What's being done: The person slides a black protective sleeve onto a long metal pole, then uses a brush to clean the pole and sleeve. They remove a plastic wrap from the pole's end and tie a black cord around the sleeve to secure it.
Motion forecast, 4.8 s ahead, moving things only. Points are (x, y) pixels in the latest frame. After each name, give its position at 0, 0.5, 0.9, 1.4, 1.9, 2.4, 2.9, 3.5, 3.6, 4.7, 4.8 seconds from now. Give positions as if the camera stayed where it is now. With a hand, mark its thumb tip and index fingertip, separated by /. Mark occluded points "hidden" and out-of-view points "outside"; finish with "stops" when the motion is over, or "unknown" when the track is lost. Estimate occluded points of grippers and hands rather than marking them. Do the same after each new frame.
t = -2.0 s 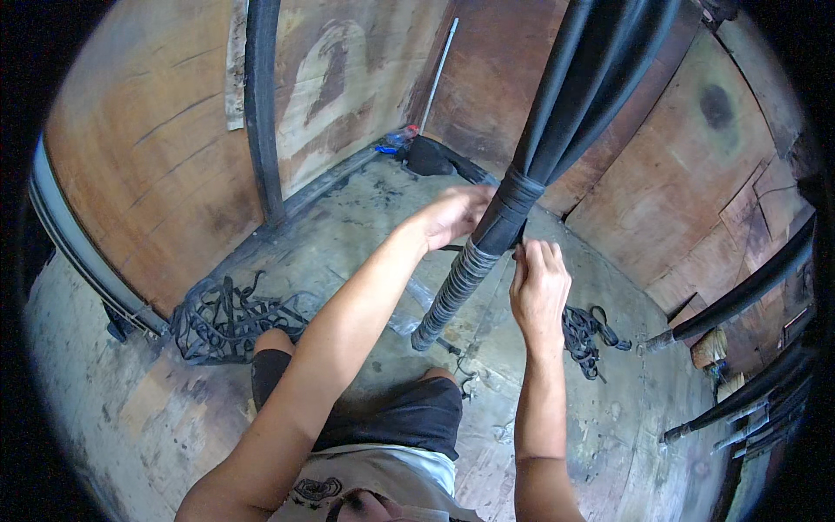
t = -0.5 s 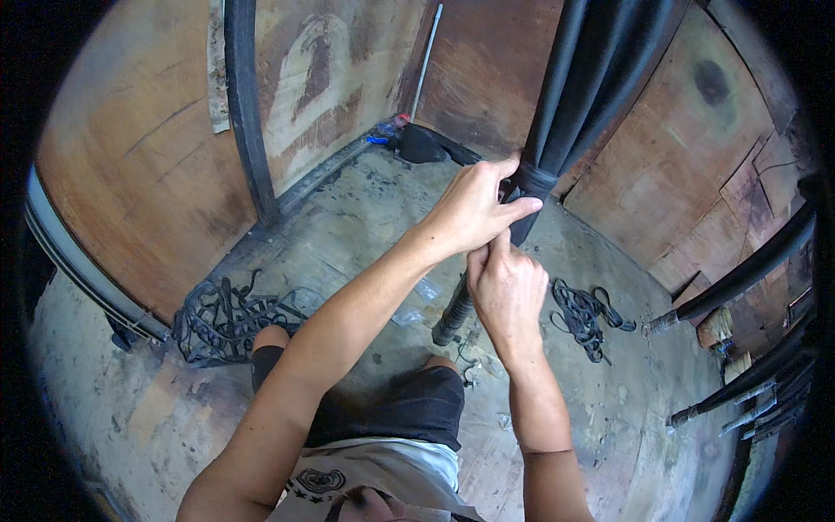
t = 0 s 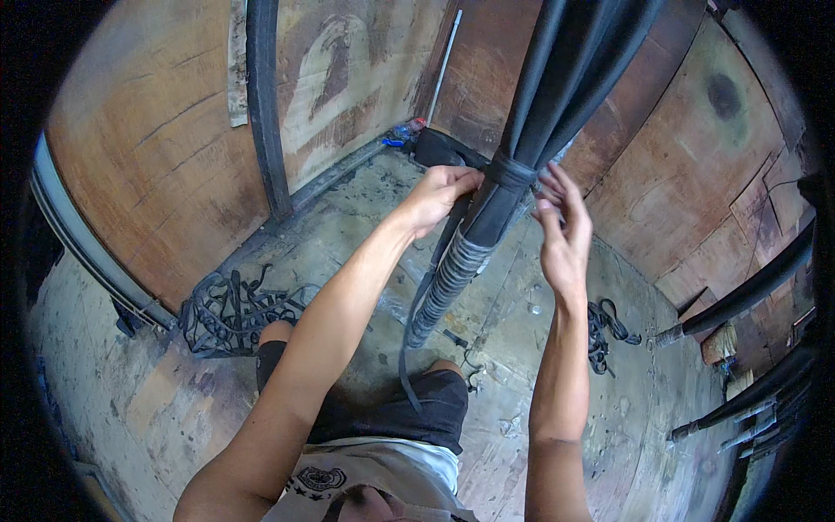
bundle of black rubber sleeves with a wrapped end: (517, 162) (543, 161) (581, 194) (553, 173) (573, 181) (536, 169) (526, 158) (515, 172) (515, 168) (535, 182) (527, 181)
black rubber strap: (470, 198) (535, 204) (533, 218) (539, 192) (532, 198) (530, 189) (521, 184) (507, 187) (505, 184) (508, 194) (456, 244)
left hand: (482, 180)/(493, 186) (515, 161)/(523, 168) (547, 224)/(552, 211) (535, 208)/(537, 217) (543, 211)/(540, 194) (541, 197)/(540, 212) (494, 141)/(505, 155) (513, 182)/(522, 196) (518, 187)/(526, 201) (500, 173)/(515, 191) (495, 168)/(513, 188)
right hand: (544, 201)/(546, 175) (526, 238)/(533, 242) (478, 280)/(492, 292) (560, 199)/(556, 201) (472, 259)/(478, 258) (555, 221)/(553, 201) (515, 235)/(524, 235) (540, 189)/(540, 167) (532, 186)/(529, 169) (475, 258)/(478, 271) (539, 224)/(527, 228)

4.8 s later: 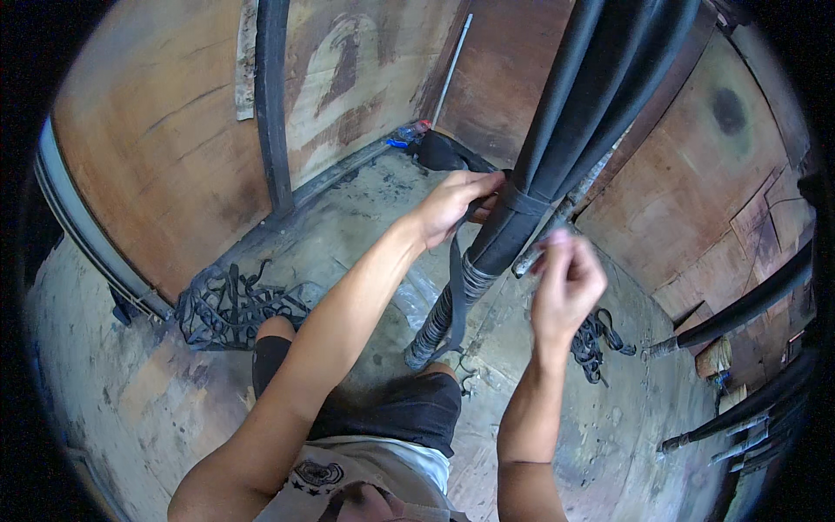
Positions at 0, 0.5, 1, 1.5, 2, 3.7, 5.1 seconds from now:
bundle of black rubber sleeves with a wrapped end: (530, 189) (534, 185) (530, 194) (530, 209) (520, 205) (517, 177) (517, 177)
black rubber strap: (457, 248) (520, 205) (522, 244) (503, 245) (295, 265) (331, 296) (331, 296)
left hand: (499, 175)/(516, 196) (527, 198)/(531, 211) (516, 197)/(518, 184) (472, 246)/(477, 239) (228, 148)/(233, 141) (413, 399)/(454, 382) (416, 277)/(424, 249)
right hand: (540, 233)/(528, 236) (547, 223)/(555, 224) (534, 280)/(535, 275) (547, 239)/(558, 226) (506, 233)/(540, 210) (772, 393)/(794, 361) (485, 263)/(487, 233)

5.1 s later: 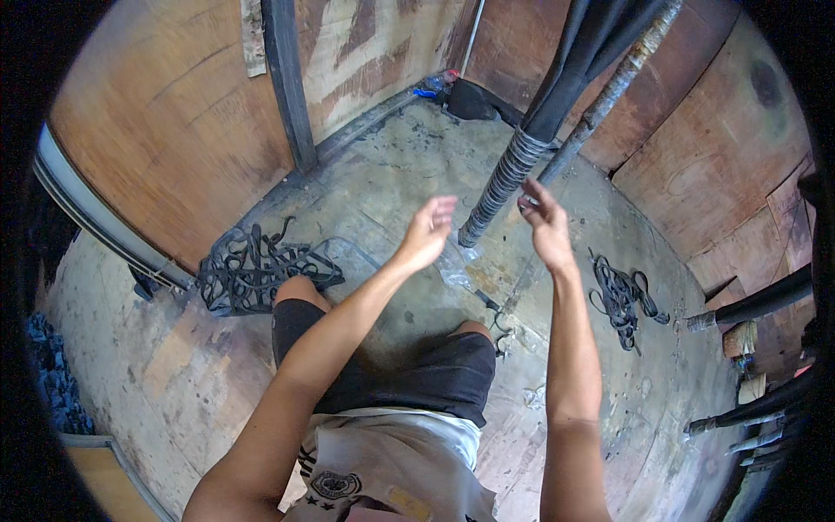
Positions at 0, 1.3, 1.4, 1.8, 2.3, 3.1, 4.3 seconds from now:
bundle of black rubber sleeves with a wrapped end: (555, 104) (518, 135) (518, 137) (510, 132) (515, 141) (504, 129) (497, 155)
left hand: (450, 225)/(459, 194) (437, 277)/(443, 272) (435, 270)/(443, 268) (421, 262)/(432, 263) (424, 274)/(431, 277) (437, 281)/(430, 258) (457, 275)/(463, 265)
right hand: (526, 210)/(529, 177) (458, 290)/(462, 272) (455, 290)/(459, 268) (441, 289)/(451, 268) (459, 287)/(456, 276) (487, 253)/(478, 257) (486, 260)/(497, 237)

